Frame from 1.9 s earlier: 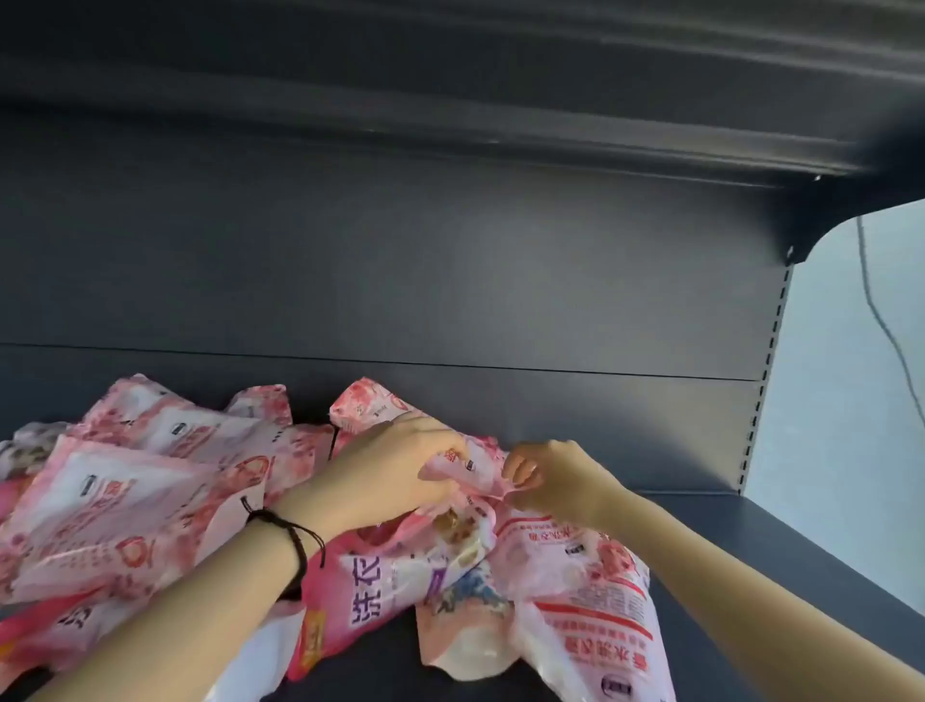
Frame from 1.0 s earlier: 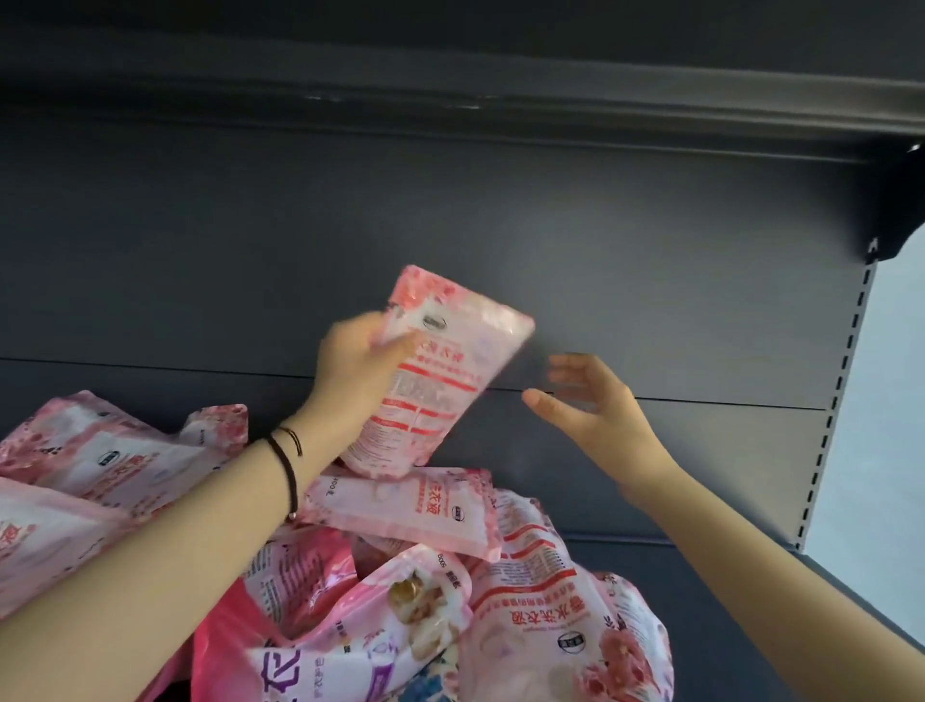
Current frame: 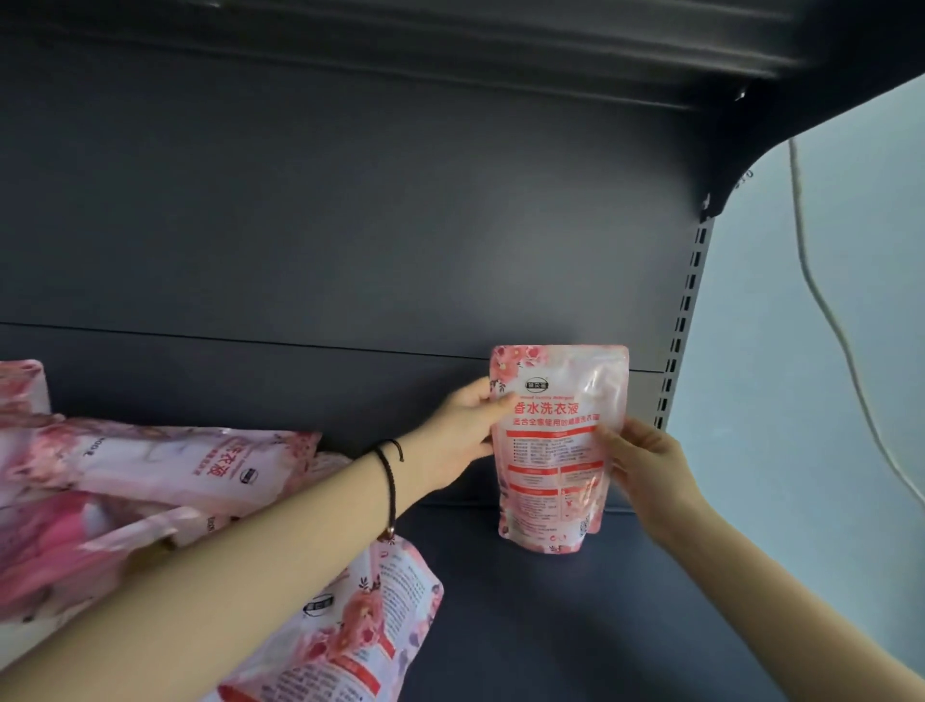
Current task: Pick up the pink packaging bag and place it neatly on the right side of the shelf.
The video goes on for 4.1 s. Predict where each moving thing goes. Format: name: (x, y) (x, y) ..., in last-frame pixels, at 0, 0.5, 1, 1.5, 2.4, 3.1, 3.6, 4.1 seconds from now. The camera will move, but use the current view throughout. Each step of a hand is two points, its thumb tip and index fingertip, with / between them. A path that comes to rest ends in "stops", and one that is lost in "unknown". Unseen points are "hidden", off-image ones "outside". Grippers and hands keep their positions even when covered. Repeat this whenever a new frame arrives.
light pink floral detergent pouch: (556, 446) (534, 374) stops
light pink floral detergent pouch: (321, 608) (321, 608) (305, 567) (318, 475) (557, 453) (573, 491) stops
light pink floral detergent pouch: (373, 648) (373, 648) (373, 648) (373, 648) (373, 648) (373, 648) (373, 648) outside
left hand: (517, 401)/(531, 392) (399, 485)/(412, 481) (180, 667)/(241, 597) (212, 506)/(246, 458) (496, 348)/(510, 362) (446, 452)/(454, 456) outside/(262, 658) outside
right hand: (596, 433)/(583, 427) (538, 434)/(522, 409) (341, 681)/(335, 663) (361, 376)/(365, 384) (599, 386)/(583, 395) (643, 412)/(629, 387) outside/(307, 666) outside

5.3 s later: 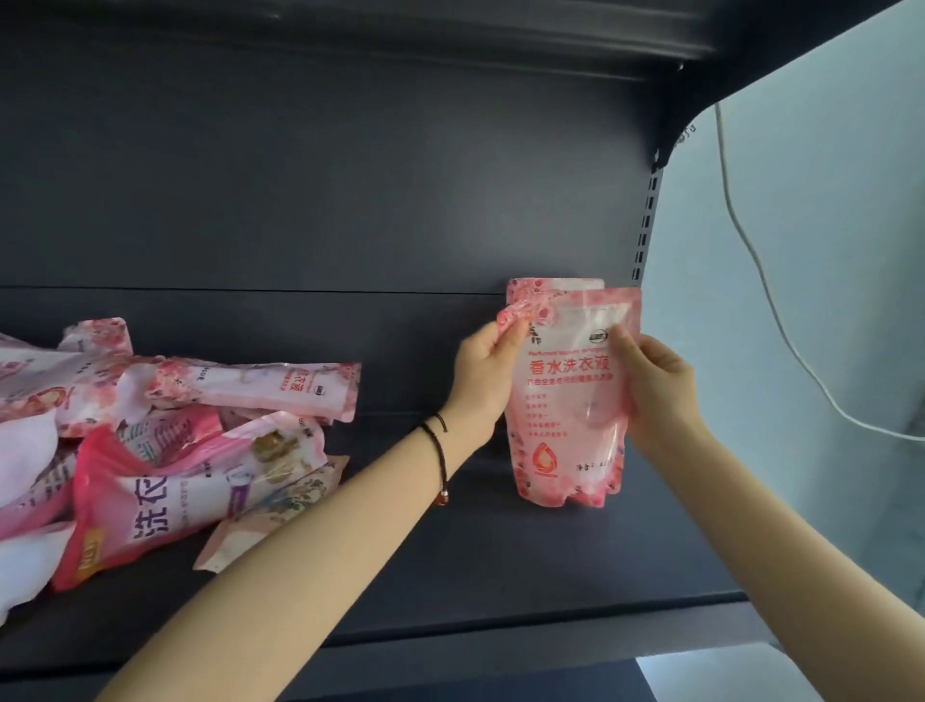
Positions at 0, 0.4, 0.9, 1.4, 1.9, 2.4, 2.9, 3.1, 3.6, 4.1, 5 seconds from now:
light pink floral detergent pouch: (253, 386) (253, 386) (275, 387) (301, 389) (277, 319) (183, 307) (186, 280) (219, 240) (517, 393) (609, 451) hidden
left hand: (523, 322)/(539, 331) (491, 346)/(490, 344) (275, 410)/(268, 376) (292, 405)/(305, 378) (254, 328)/(249, 288) (152, 254)/(159, 245) (119, 213)/(131, 207) (145, 153)/(160, 147) (456, 298)/(465, 299) (569, 358)/(578, 350) (11, 375)/(10, 351)
right hand: (612, 328)/(603, 347) (609, 308)/(601, 284) (361, 399)/(346, 368) (346, 428)/(340, 394) (286, 278)/(285, 276) (216, 234)/(243, 192) (228, 239)/(227, 247) (264, 192)/(263, 202) (573, 324)/(566, 332) (672, 364)/(684, 345) (163, 383)/(148, 344)

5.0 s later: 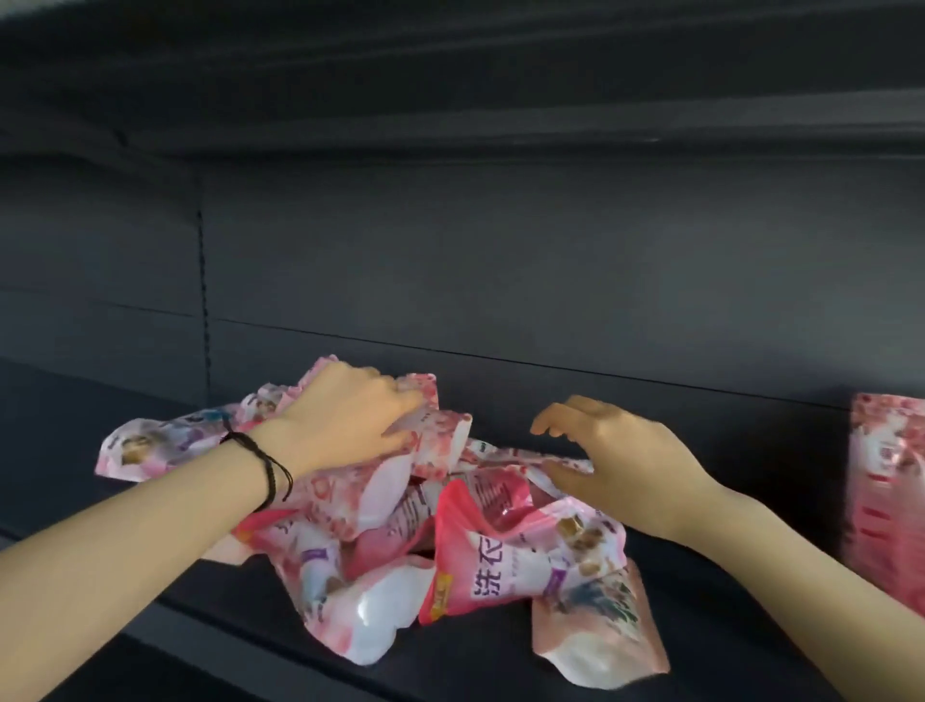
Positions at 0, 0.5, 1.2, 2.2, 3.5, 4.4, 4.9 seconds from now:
light pink floral detergent pouch: (419, 441) (419, 441) (405, 412) (444, 333) outside (774, 472) (764, 448)
left hand: (417, 425)/(412, 404) (374, 395)/(387, 376) (409, 372)/(410, 356) (432, 302)/(434, 292) (817, 514)/(796, 483) (723, 424)/(712, 409) (696, 431)/(683, 431)
right hand: (541, 460)/(526, 420) (467, 413)/(457, 391) (422, 370)/(431, 369) (500, 317)/(498, 317) (923, 537)/outside (813, 448)/(810, 444) (750, 424)/(765, 382)

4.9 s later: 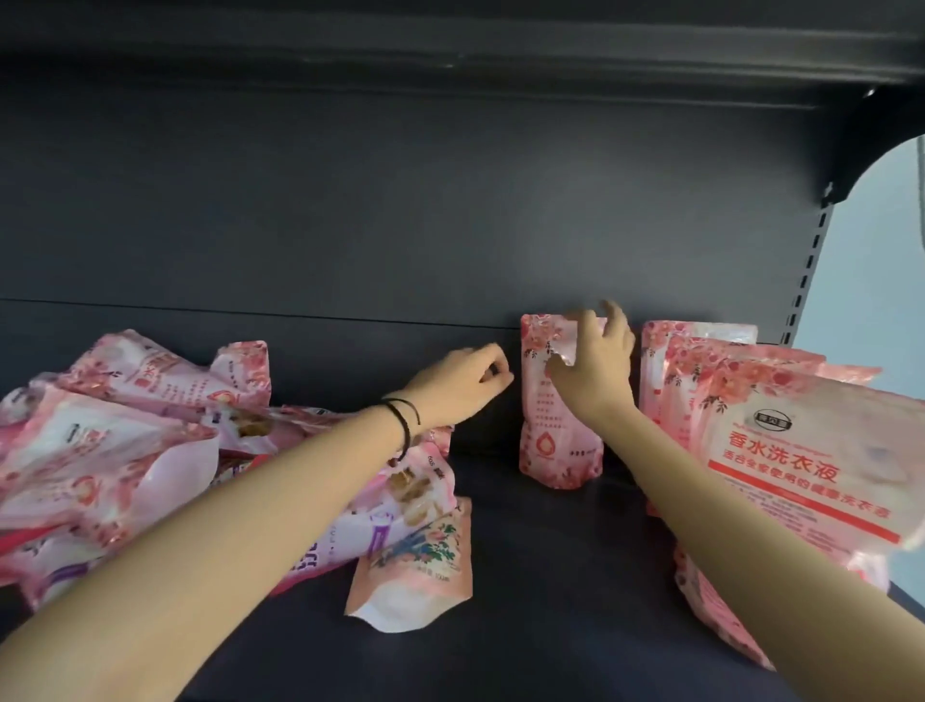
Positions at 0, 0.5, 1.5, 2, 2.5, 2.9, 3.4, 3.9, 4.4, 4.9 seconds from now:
light pink floral detergent pouch: (325, 420) (325, 420) (406, 367) (476, 371) (558, 419) (582, 423) (592, 427) (576, 346) stops
hot pink detergent pouch with purple lettering: (369, 521) (369, 521) (369, 521) (369, 521) (369, 521) (369, 521) (369, 521) (369, 521) (298, 537) (309, 430)
left hand: (511, 370)/(504, 372) (357, 404)/(360, 375) (401, 301)/(394, 258) (459, 331)/(464, 335) (530, 375)/(533, 376) (541, 376)/(545, 377) (543, 384)/(539, 378) (397, 425)/(402, 422) (283, 472)/(285, 461) (236, 353)/(289, 361)
right hand: (558, 358)/(570, 318) (414, 404)/(403, 374) (442, 363)/(437, 369) (526, 369)/(516, 370) (597, 411)/(586, 419) (609, 414)/(597, 411) (615, 415)/(612, 398) (543, 376)/(539, 344) (293, 507)/(292, 493) (375, 351)/(369, 373)

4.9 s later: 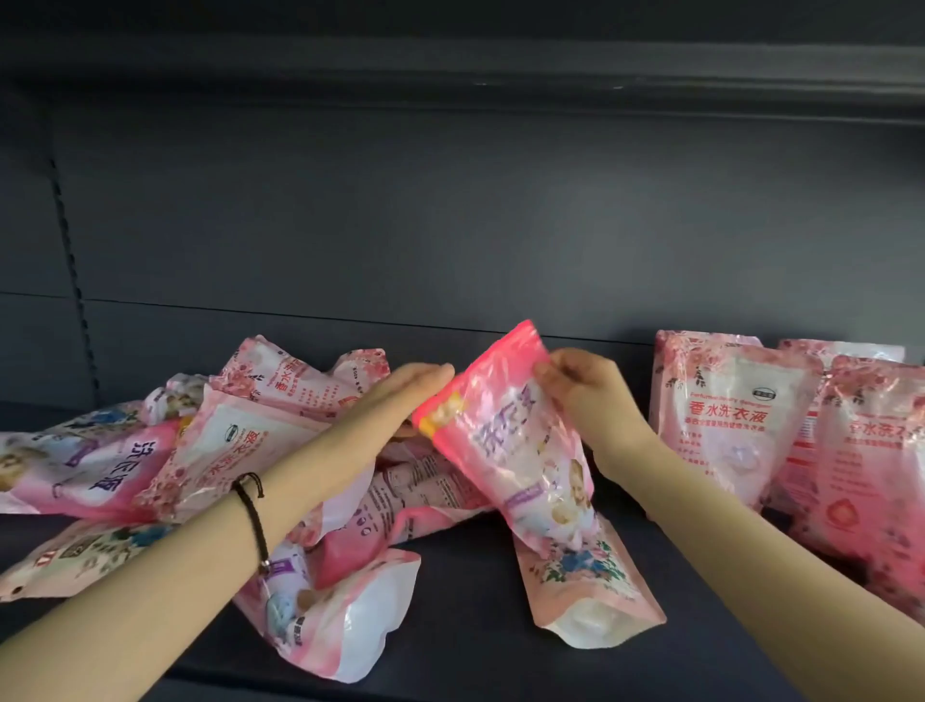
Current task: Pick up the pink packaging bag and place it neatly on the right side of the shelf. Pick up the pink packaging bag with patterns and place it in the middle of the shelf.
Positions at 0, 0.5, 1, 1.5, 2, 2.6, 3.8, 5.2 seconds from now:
hot pink detergent pouch with purple lettering: (513, 441) (606, 430) (763, 474) (752, 441) stops
small peach pouch with blue figure: (585, 582) (585, 582) (585, 582) (585, 582) (585, 582) (599, 564) (770, 532) (770, 532)
light pink floral detergent pouch: (524, 453) (524, 453) (524, 453) (524, 453) (524, 453) (524, 453) (524, 453) (516, 389)
left hand: (446, 364)/(463, 372) (570, 365)/(567, 370) (722, 403)/(729, 406) (692, 426)/(687, 424) (556, 521)/(527, 515) (564, 528)/(529, 518) (631, 493)/(638, 489) (475, 364)/(464, 329)
right hand: (537, 364)/(531, 385) (655, 366)/(658, 382) (818, 419)/(814, 424) (773, 391)/(752, 361) (614, 534)/(601, 504) (623, 522)/(622, 525) (821, 421)/(814, 385) (548, 360)/(541, 374)

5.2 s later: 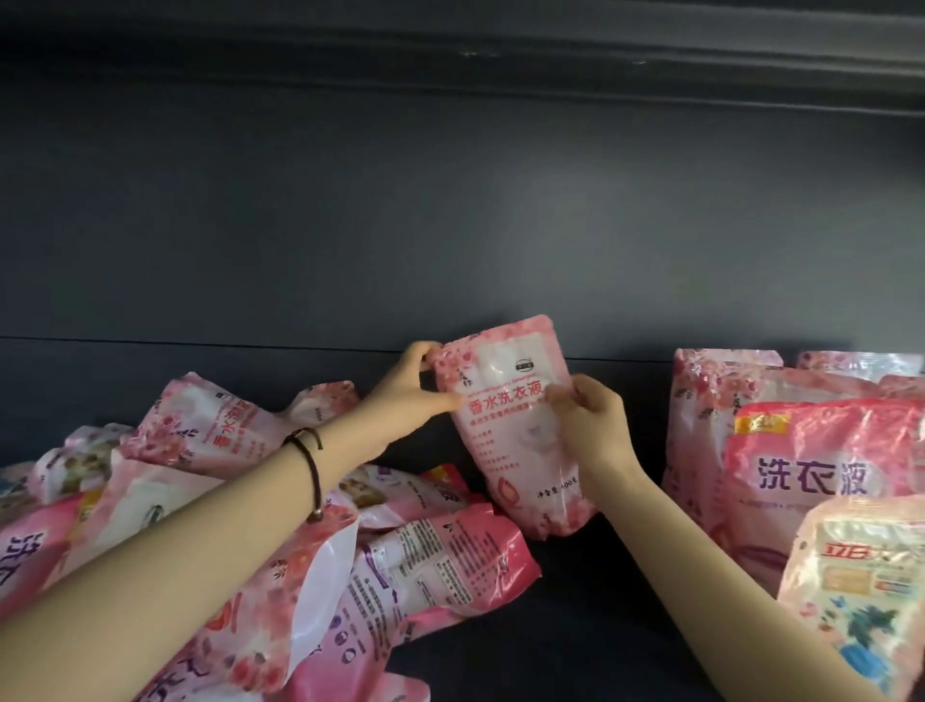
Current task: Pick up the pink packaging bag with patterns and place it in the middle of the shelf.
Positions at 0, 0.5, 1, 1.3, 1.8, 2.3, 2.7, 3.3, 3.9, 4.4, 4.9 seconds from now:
light pink floral detergent pouch: (520, 427) (560, 436) (581, 426) stops
hot pink detergent pouch with purple lettering: (412, 586) (412, 586) (412, 586) (376, 614) (385, 569) (528, 451) (536, 467) (557, 493) (575, 467) (576, 452) (576, 452)
left hand: (467, 397)/(450, 353) (521, 400)/(515, 400) (419, 486)/(417, 456) (398, 559)/(399, 504) (413, 568)/(401, 513) (461, 461)/(433, 428) (496, 443)/(508, 428) (535, 491)/(524, 475) (539, 457)/(530, 436) (389, 512)/(390, 494) (297, 450)/(301, 436)
right hand: (552, 387)/(546, 404) (596, 411)/(607, 387) (470, 512)/(455, 489) (437, 616)/(414, 557) (458, 534)/(456, 526) (590, 453)/(584, 474) (605, 466)/(590, 478) (630, 496)/(613, 490) (623, 480)/(638, 440) (489, 506)/(471, 474) (352, 514)/(351, 494)

